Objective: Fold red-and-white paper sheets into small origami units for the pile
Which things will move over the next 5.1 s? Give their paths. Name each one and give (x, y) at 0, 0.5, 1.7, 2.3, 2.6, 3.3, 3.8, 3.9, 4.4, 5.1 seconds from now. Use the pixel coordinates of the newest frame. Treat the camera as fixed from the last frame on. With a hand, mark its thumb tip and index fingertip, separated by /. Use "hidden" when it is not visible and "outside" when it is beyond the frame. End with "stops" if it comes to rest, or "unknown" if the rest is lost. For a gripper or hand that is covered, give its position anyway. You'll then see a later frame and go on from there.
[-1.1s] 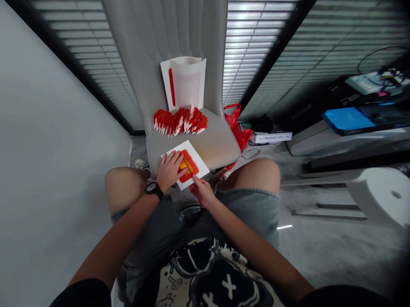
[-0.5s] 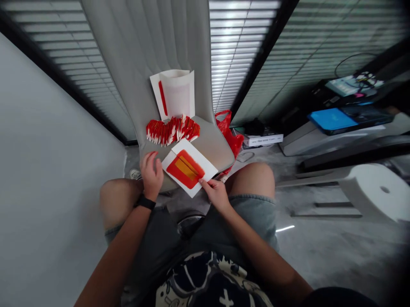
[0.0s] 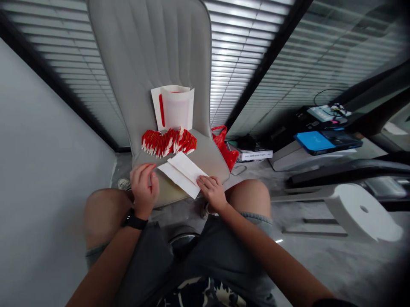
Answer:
red-and-white paper sheet with gold print: (184, 174) (184, 178) (184, 175) (183, 178) (183, 179) (187, 182) (187, 181) (186, 180) (185, 175) (188, 178)
left hand: (151, 175)/(154, 167) (182, 183)/(185, 176) (188, 179)/(178, 165) (187, 183)/(183, 170) (186, 186)/(184, 172) (186, 186)/(188, 173) (187, 185)/(189, 170) (186, 183)/(187, 168) (189, 196)/(188, 185) (185, 199)/(190, 194)
right hand: (200, 185)/(195, 180) (202, 189)/(195, 182) (191, 193)/(191, 180) (199, 180)/(197, 174) (202, 178)/(200, 173) (200, 172)/(200, 171) (199, 171)/(201, 170) (198, 172)/(201, 170) (192, 187)/(190, 177) (195, 197)/(189, 193)

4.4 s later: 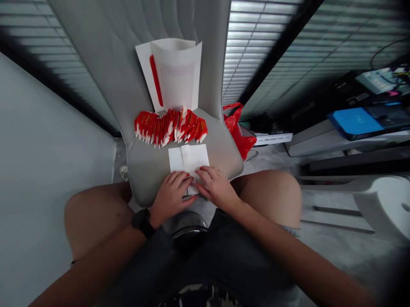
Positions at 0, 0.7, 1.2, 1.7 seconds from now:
left hand: (195, 194)/(194, 180) (189, 197)/(196, 191) (194, 182)/(189, 180) (195, 185)/(190, 179)
right hand: (198, 184)/(195, 171) (201, 194)/(195, 189) (199, 180)/(199, 179) (200, 179)/(200, 177)

